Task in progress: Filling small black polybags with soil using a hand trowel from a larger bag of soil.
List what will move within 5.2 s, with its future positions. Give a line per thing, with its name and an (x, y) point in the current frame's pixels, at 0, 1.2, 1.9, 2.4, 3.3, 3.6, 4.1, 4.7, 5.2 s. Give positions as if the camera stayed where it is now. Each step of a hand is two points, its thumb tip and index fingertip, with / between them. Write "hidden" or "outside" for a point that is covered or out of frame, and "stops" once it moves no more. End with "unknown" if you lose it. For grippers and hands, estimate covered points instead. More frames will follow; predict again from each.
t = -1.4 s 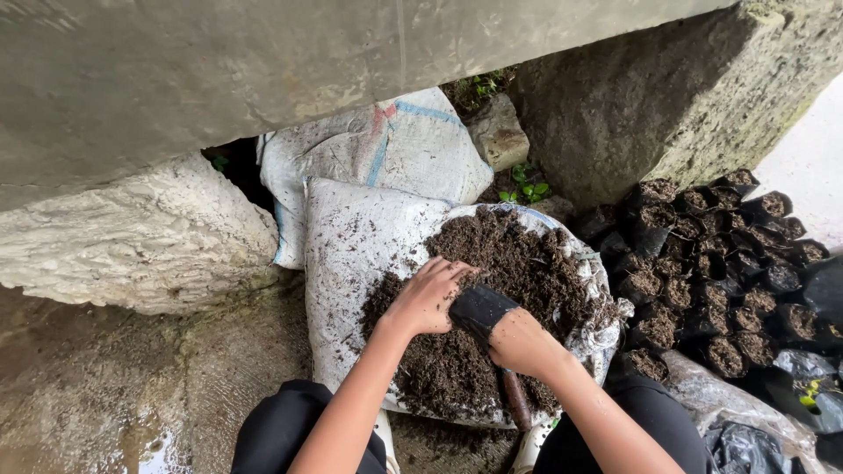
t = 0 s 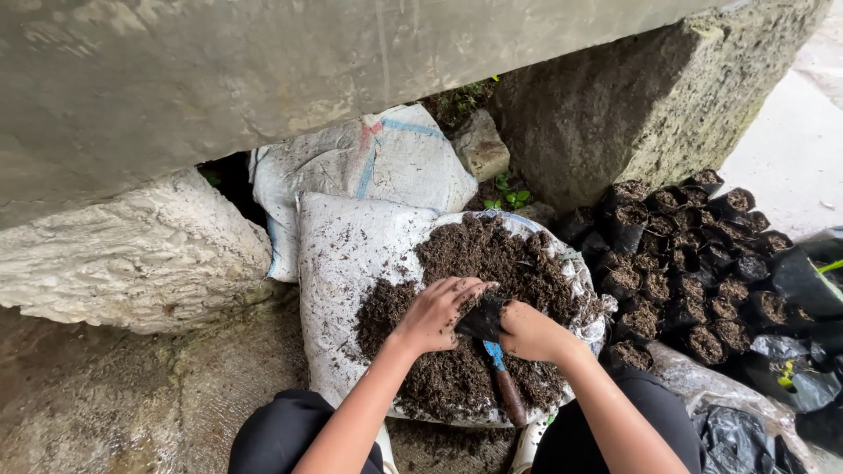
small black polybag: (482, 317) (459, 299) (468, 301) (446, 297) (474, 271) (486, 271) (484, 278) (423, 340) (417, 354)
left hand: (452, 332)/(490, 288) (448, 325)/(450, 268) (446, 320)/(459, 265) (425, 325)/(430, 271) (435, 310)/(425, 280) (432, 294)/(415, 278) (438, 294)/(419, 255) (424, 356)/(411, 315) (419, 361)/(418, 361)
right hand: (501, 340)/(522, 343) (481, 315)/(475, 304) (465, 316)/(500, 327) (441, 315)/(480, 328) (489, 289)/(493, 298) (502, 275)/(495, 274) (503, 294)/(505, 299) (434, 369)/(437, 361) (427, 361)/(430, 355)

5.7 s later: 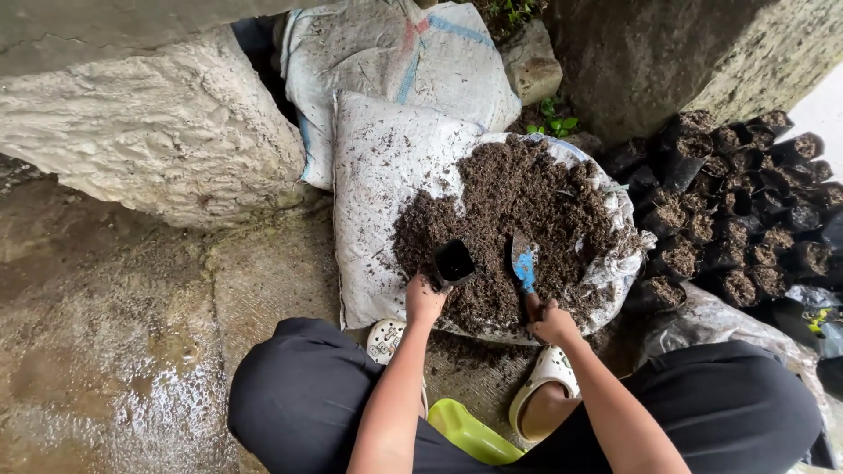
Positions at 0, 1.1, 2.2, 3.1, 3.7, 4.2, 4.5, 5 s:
small black polybag: (452, 262) (455, 262) (463, 284) (461, 265) stops
blue hand trowel with wooden handle: (527, 279) (518, 319) (525, 304) (532, 306) (549, 285) (560, 265) (579, 249) (538, 243)
left hand: (445, 284)/(436, 281) (446, 280)/(437, 284) (462, 290)/(453, 279) (462, 280)/(444, 257) (465, 281)/(442, 255) (466, 283)/(442, 255) (467, 286)/(450, 254) (471, 285)/(453, 250)
right hand: (531, 328)/(547, 310) (535, 360)/(545, 336) (544, 329)/(557, 319) (553, 331)/(563, 320) (561, 313)/(573, 303) (577, 298)/(598, 288) (612, 266)/(617, 233) (595, 246)/(559, 219)

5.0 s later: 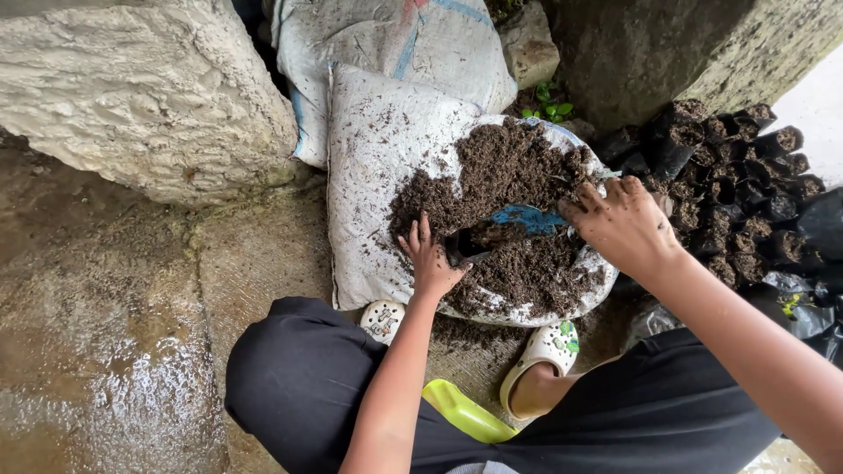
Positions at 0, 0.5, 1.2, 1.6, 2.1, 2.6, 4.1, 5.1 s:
blue hand trowel with wooden handle: (547, 221) (582, 195) (533, 275) (573, 250) (554, 217) (572, 197) (571, 224) (552, 251)
right hand: (602, 225)/(567, 198) (633, 209)/(657, 218) (563, 299)/(573, 292) (598, 275)/(605, 254) (592, 231)/(595, 207) (608, 215)/(624, 213) (593, 250)/(608, 233) (570, 281)/(581, 280)

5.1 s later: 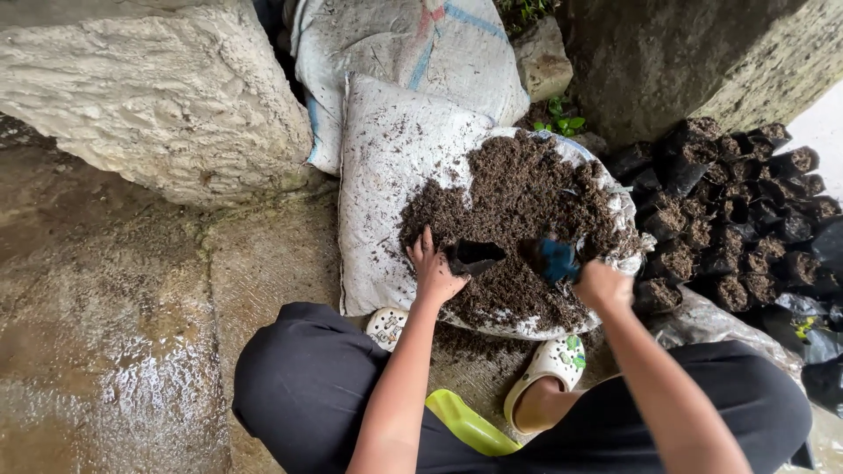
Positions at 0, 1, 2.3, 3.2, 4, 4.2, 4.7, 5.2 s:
blue hand trowel with wooden handle: (561, 262) (585, 242) (556, 199) (537, 282) (577, 235) (562, 233) (552, 236) (514, 262)
left hand: (472, 276)/(452, 250) (473, 274)/(458, 236) (464, 276)/(458, 245) (466, 274)/(448, 264) (463, 275)/(443, 247) (462, 277)/(443, 249) (462, 276)/(447, 241) (472, 300)/(432, 247)
right hand: (580, 293)/(591, 292) (612, 264)/(618, 250) (599, 211)/(607, 194) (560, 309)/(576, 307) (600, 260)/(615, 235) (595, 257)/(604, 236) (606, 236)/(582, 218) (569, 262)/(546, 260)

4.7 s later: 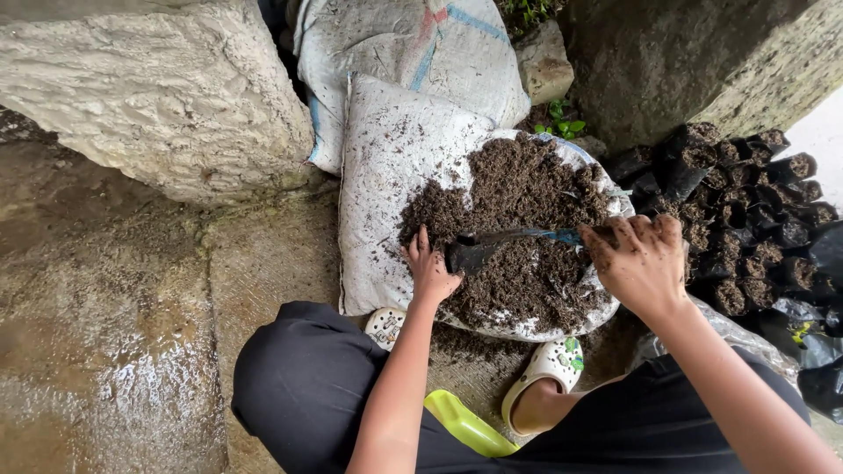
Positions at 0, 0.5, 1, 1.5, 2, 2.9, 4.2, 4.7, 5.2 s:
small black polybag: (466, 257) (464, 268) (454, 270) (449, 243) (455, 246) (466, 252) stops
blue hand trowel with wooden handle: (553, 236) (515, 261) (505, 263) (542, 238) (539, 273) (570, 242) (557, 279) (533, 279) (545, 234)
left hand: (462, 275)/(447, 240) (471, 299)/(433, 245) (485, 281)/(405, 260) (475, 275)/(417, 260) (470, 274)/(425, 248) (466, 278)/(440, 251) stops
right hand: (606, 237)/(583, 219) (569, 261)/(547, 259) (554, 274)/(536, 259) (578, 266)/(586, 257) (547, 302)/(556, 303) (587, 264)/(605, 260) (562, 312)/(575, 309) (537, 310)/(549, 308) (560, 273)/(569, 261)

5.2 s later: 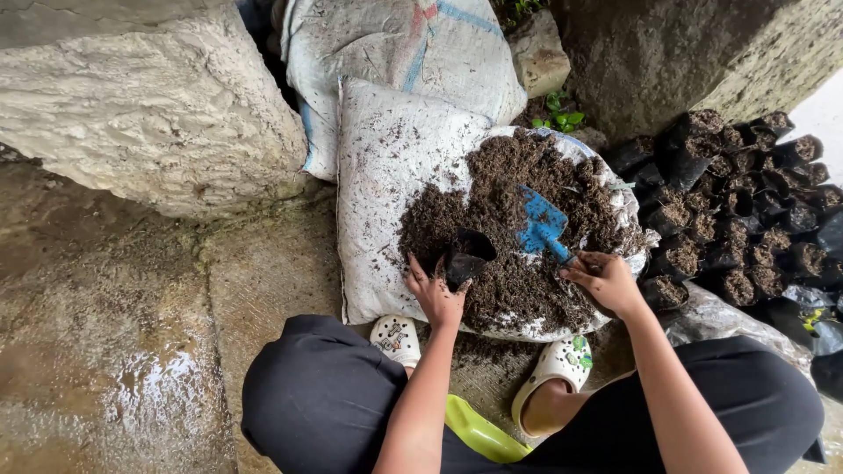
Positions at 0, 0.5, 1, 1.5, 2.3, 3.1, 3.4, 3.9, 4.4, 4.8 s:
blue hand trowel with wooden handle: (548, 236) (544, 236) (552, 288) (533, 286) (543, 252) (547, 262) (564, 237) (542, 271) (523, 272) (537, 259)
right hand: (565, 275)/(574, 262) (571, 278)/(581, 255) (556, 324)/(569, 314) (542, 316)/(553, 316) (567, 293)/(577, 268) (580, 293)/(573, 270) (571, 274)/(583, 260) (548, 309)/(557, 294) (529, 304)/(533, 298) (557, 290)/(555, 290)

